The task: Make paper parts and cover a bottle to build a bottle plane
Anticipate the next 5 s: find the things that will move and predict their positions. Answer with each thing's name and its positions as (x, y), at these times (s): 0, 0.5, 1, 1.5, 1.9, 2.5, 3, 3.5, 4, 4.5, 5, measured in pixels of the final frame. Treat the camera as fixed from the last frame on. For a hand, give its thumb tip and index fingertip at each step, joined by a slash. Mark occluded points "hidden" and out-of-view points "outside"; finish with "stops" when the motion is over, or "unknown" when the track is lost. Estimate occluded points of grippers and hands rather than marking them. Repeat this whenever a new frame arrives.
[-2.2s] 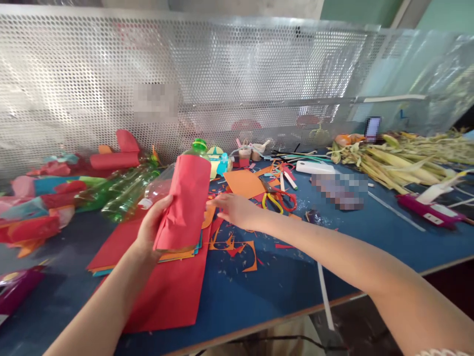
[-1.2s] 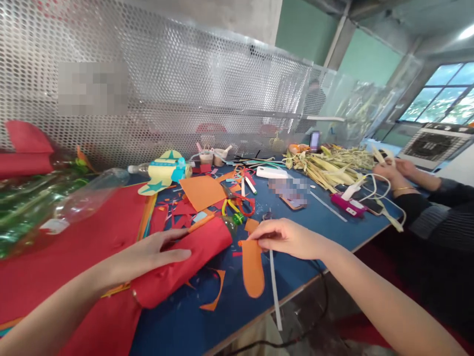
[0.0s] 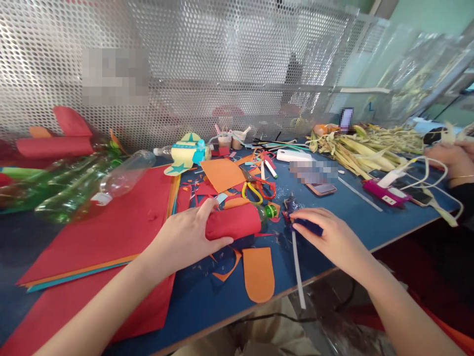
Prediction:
green bottle wrapped in red paper: (233, 222) (233, 213) (234, 215) (237, 205) (234, 201) (225, 192) (230, 191) (227, 206) (228, 207) (226, 207) (231, 213)
left hand: (227, 234)/(217, 207) (227, 226)/(219, 199) (230, 231)/(219, 200) (218, 220)/(217, 195) (213, 208)/(200, 186) (196, 187)/(197, 186) (200, 192)/(205, 206) (200, 187)/(207, 194) (215, 205)/(210, 197) (213, 208)/(207, 198) (221, 226)/(222, 197)
right hand: (297, 221)/(291, 219) (284, 223)/(293, 205) (262, 223)/(265, 192) (271, 214)/(275, 186) (279, 214)/(275, 184) (275, 177)/(268, 187) (275, 171)/(285, 200) (265, 185)/(268, 197) (269, 186)/(274, 196) (303, 228)/(301, 208) (317, 222)/(310, 210)

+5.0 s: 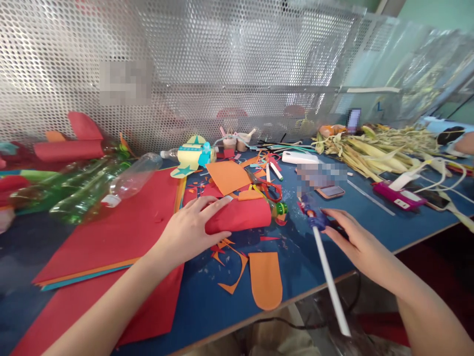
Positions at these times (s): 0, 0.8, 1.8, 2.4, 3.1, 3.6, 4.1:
green bottle wrapped in red paper: (237, 216) (234, 202) (234, 201) (235, 203) (235, 201) (233, 202) (231, 202)
blue hot glue gun: (316, 219) (299, 250) (300, 243) (286, 251) (302, 241) (313, 239) (310, 225)
left hand: (227, 229)/(228, 199) (228, 219)/(217, 194) (231, 219)/(219, 197) (232, 219)/(221, 198) (231, 218)/(220, 198) (228, 218)/(218, 197) (225, 214)/(214, 197)
right hand: (326, 226)/(318, 213) (288, 259)/(289, 257) (290, 248)/(295, 253) (280, 254)/(286, 262) (290, 244)/(297, 251) (302, 243)/(301, 236) (315, 234)/(309, 217)

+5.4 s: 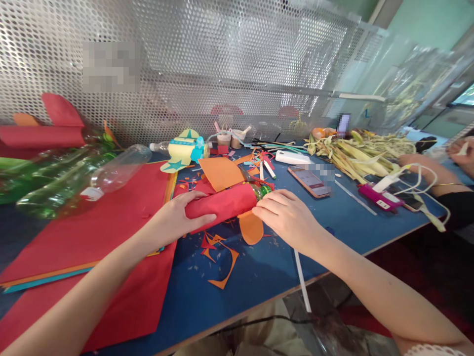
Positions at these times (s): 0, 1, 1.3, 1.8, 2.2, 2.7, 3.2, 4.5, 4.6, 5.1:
rounded orange paper wing: (251, 227) (250, 225) (250, 226) (247, 225) (243, 226) (244, 220) (243, 221) stops
left hand: (213, 212)/(205, 196) (214, 217)/(206, 198) (214, 218)/(206, 198) (217, 215)/(205, 194) (228, 207)/(212, 185) (225, 206)/(214, 187) (226, 207)/(217, 191) (225, 213)/(216, 189) (227, 214)/(217, 187) (228, 211)/(223, 188)
right hand: (259, 209)/(255, 215) (253, 206)/(252, 203) (251, 206)/(244, 198) (249, 205)/(239, 196) (246, 207)/(237, 194) (249, 205)/(241, 193) (246, 208)/(242, 195) (244, 212)/(231, 182) (242, 213)/(230, 183) (241, 210)/(232, 188)

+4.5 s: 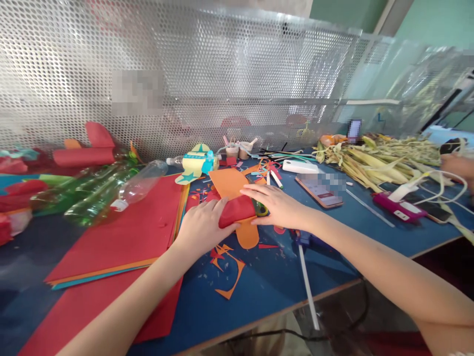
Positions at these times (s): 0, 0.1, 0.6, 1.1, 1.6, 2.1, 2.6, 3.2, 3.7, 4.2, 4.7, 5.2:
green bottle wrapped in red paper: (237, 210) (236, 211) (237, 211) (234, 213) (229, 213) (227, 208) (213, 189) (218, 180) (234, 197) (240, 218) (249, 222) (245, 240)
rounded orange paper wing: (247, 234) (247, 235) (248, 234) (247, 235) (249, 233) (248, 230) (242, 186) (250, 165) (251, 175) (251, 184) (257, 187) (244, 198)
blue hot glue gun: (306, 238) (306, 238) (306, 238) (306, 238) (306, 238) (306, 238) (306, 234) (305, 228) (304, 221) stops
left hand: (233, 223)/(225, 200) (235, 224)/(226, 198) (236, 221)/(231, 199) (230, 231)/(222, 195) (217, 231)/(218, 199) (218, 223)/(212, 192) (216, 202)/(203, 188) (223, 207)/(202, 188) (175, 190)/(190, 191) (207, 203)/(200, 192) (196, 188)/(205, 201) (208, 209)/(210, 206)
right hand: (251, 222)/(239, 193) (249, 223)/(238, 194) (248, 220)/(239, 199) (252, 226)/(241, 200) (247, 221)/(243, 199) (256, 215)/(253, 184) (312, 240)/(305, 226) (258, 214)/(249, 192) (234, 179)/(220, 193) (239, 198)/(232, 201) (247, 200)/(241, 202) (236, 212)/(231, 208)

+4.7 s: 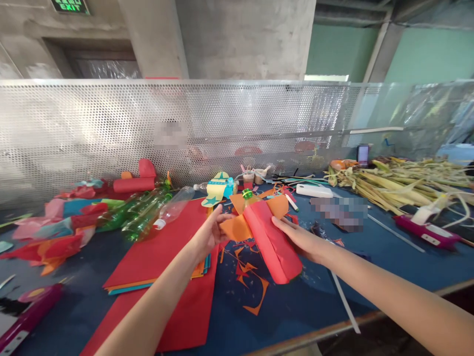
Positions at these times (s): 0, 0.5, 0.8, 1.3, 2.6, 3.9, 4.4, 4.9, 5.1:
green bottle wrapped in red paper: (271, 239) (268, 257) (250, 229) (209, 212) stops
rounded orange paper wing: (278, 206) (267, 216) hidden hidden hidden hidden hidden hidden hidden
blue hot glue gun: (322, 233) (322, 233) hidden hidden (329, 240) (333, 242) stops
square orange paper sheet: (252, 205) (252, 205) (252, 205) (252, 205) (252, 205) (253, 235) (247, 255) (246, 245) (247, 248)
left hand: (227, 207)/(234, 218) (237, 225)/(237, 223) (221, 209)/(222, 210) (188, 207)/(185, 206) (247, 236)/(249, 235) (233, 221)/(248, 226) (226, 220)/(243, 224) (226, 223)/(241, 225) (230, 225)/(242, 225)
right hand: (269, 217)/(263, 220) (261, 227)/(255, 226) (268, 210)/(261, 210) (271, 231)/(263, 217) (344, 247)/(334, 236) (269, 258)/(268, 261) (281, 268)/(264, 262) (281, 270)/(266, 264) (285, 268)/(271, 266)

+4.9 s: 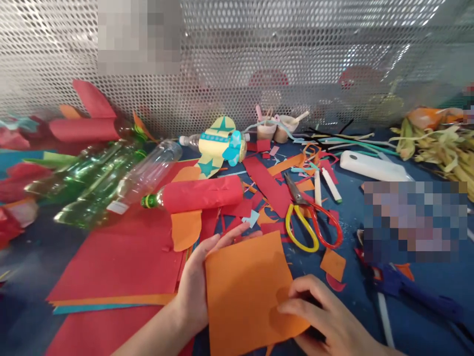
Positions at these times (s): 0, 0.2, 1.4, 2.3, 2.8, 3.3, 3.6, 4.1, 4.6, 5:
square orange paper sheet: (250, 293) (253, 302) (256, 278) stops
left hand: (218, 234)/(245, 226) (224, 238)/(246, 229) (234, 301)/(237, 277) (231, 296)/(229, 291) (229, 300)/(230, 298) (230, 298)/(228, 296) (229, 299)/(232, 307) (221, 313)/(237, 307) (234, 348)/(257, 339) (238, 341)/(257, 337)
right hand: (302, 317)/(280, 314) (311, 326)/(289, 328) (288, 302)/(299, 301) (295, 300)/(289, 307) (297, 299)/(291, 304) (296, 299)/(290, 302) (302, 301)/(293, 307) (302, 303)/(290, 307) (299, 303)/(287, 304) (297, 302)/(286, 305)

